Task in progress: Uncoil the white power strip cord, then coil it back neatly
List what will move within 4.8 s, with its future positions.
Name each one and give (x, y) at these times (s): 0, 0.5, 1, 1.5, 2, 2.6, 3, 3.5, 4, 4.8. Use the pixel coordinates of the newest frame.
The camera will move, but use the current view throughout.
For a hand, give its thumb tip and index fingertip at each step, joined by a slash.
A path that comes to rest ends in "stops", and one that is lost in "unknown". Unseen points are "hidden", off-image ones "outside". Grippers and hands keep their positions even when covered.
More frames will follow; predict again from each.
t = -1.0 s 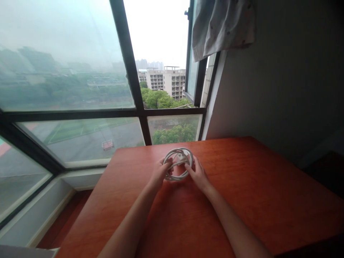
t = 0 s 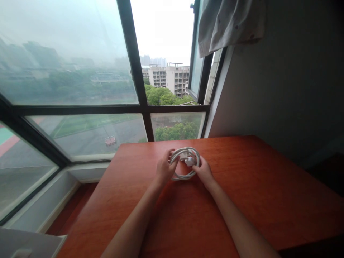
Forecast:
left hand: (179, 158)/(176, 151) (182, 159)/(183, 158) (177, 156)/(172, 160) (181, 161)/(177, 165) (184, 158)/(178, 163) (183, 160)/(176, 163) (186, 162)/(179, 165) (161, 155)/(157, 160) (181, 161)/(181, 155) (175, 154)/(173, 156)
right hand: (191, 166)/(191, 157) (195, 159)/(193, 155) (202, 154)/(198, 153) (197, 158)/(199, 149) (194, 166)/(191, 153) (191, 164)/(191, 163) (191, 162)/(191, 160) (198, 159)/(194, 157) (205, 159)/(202, 153) (193, 162)/(194, 161)

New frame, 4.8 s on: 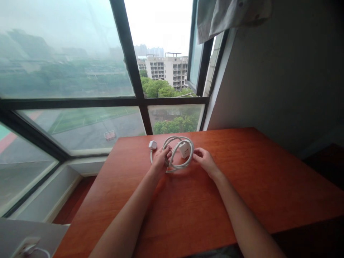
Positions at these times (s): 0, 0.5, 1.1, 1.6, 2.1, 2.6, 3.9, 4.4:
white power strip with cord: (177, 153) (180, 155) (181, 157) (181, 157) (182, 159) (182, 160) (175, 155) (176, 163)
left hand: (172, 147)/(170, 149) (172, 150)/(171, 148) (171, 147)/(173, 149) (170, 145)/(172, 148) (181, 149)/(188, 147) (184, 151)/(191, 149) (163, 129)/(159, 126) (177, 164)/(181, 152)
right hand: (191, 155)/(191, 154) (198, 149)/(199, 151) (197, 151)/(199, 150) (195, 150)/(195, 150) (193, 152)/(193, 149) (193, 152)/(191, 148) (195, 150)/(193, 146) (197, 148)/(196, 145)

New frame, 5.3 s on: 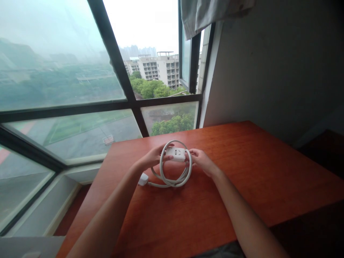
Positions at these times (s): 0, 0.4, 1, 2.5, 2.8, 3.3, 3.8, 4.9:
white power strip with cord: (173, 164) (174, 164) (175, 165) (185, 158) (184, 156) (184, 154) (183, 151) (174, 156)
left hand: (174, 158)/(175, 147) (171, 155)/(176, 151) (167, 147)/(171, 150) (150, 149)/(152, 157) (149, 150)/(150, 157) (150, 152)/(150, 159) (191, 171)/(191, 165) (146, 144)/(145, 154)
right hand: (184, 154)/(184, 155) (183, 151)/(188, 152) (184, 154)/(184, 157) (225, 140)/(222, 141) (227, 139)/(224, 139) (219, 139)/(224, 136) (218, 136)/(220, 135) (228, 138)/(226, 141)

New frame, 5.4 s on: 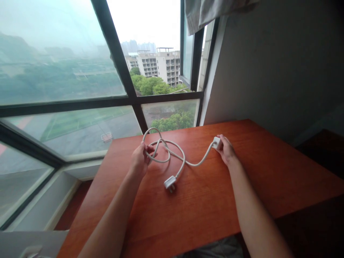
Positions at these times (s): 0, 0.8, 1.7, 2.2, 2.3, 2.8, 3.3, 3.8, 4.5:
white power strip with cord: (173, 153) (171, 153) (178, 153) (180, 155) (180, 155) (179, 158) (175, 156) (175, 157) (176, 160)
left hand: (145, 142)/(146, 149) (147, 142)/(149, 149) (148, 142)/(150, 150) (150, 142)/(151, 150) (151, 142)/(153, 149) (154, 143)/(155, 151) (156, 145)/(156, 154) (169, 148)/(167, 155) (162, 145)/(160, 145)
right hand: (221, 135)/(218, 136) (181, 175)/(180, 177) (203, 136)/(205, 137) (219, 150)/(225, 145) (219, 156)/(225, 148) (201, 161)/(197, 147) (174, 154)/(171, 148) (173, 148)/(169, 146) (181, 156)/(178, 155)

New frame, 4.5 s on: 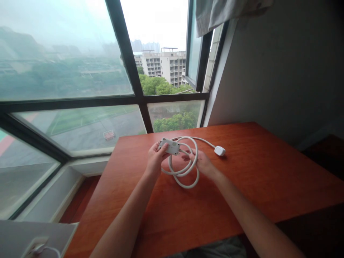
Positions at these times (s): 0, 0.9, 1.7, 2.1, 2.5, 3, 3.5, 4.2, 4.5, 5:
white power strip with cord: (182, 158) (179, 158) (201, 149) (207, 146) (189, 157) (189, 158) (189, 163) (189, 164) (190, 164) (188, 161)
left hand: (168, 144)/(166, 144) (138, 138)/(140, 137) (178, 164)/(176, 165) (173, 157)/(175, 158) (143, 141)/(143, 143) (148, 148)/(151, 147) (150, 172)/(151, 174) (156, 163)/(157, 156) (157, 163)/(158, 157) (166, 168)/(170, 165)
right hand: (187, 155)/(184, 154) (203, 155)/(200, 153) (318, 71)/(299, 72) outside/(319, 94) (233, 159)/(223, 149) (233, 157)/(224, 153) (237, 170)/(230, 164) (228, 173)/(227, 166) (224, 163)/(225, 154) (209, 140)/(208, 135)

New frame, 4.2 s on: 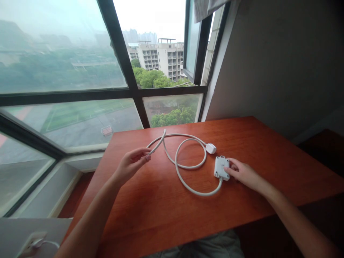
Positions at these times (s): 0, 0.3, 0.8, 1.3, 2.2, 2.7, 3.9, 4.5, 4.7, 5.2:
white power strip with cord: (185, 159) (186, 159) (184, 157) (184, 155) (183, 159) (182, 158) (185, 152) (185, 152) (182, 153) (179, 153)
left hand: (151, 159)/(152, 152) (152, 160)/(154, 153) (162, 164)/(165, 161) (175, 154)/(176, 152) (169, 149)/(169, 132) (175, 164)/(178, 160) (155, 144)/(155, 142) (145, 156)/(151, 148) (139, 170)/(144, 170) (129, 159)/(129, 160)
right hand: (224, 168)/(224, 161) (220, 158)/(222, 149) (206, 135)/(205, 130) (198, 134)/(196, 124) (186, 156)/(182, 144) (177, 176)/(175, 155) (209, 162)/(202, 160) (205, 156)/(200, 150) (225, 155)/(226, 147) (226, 146)/(233, 143)

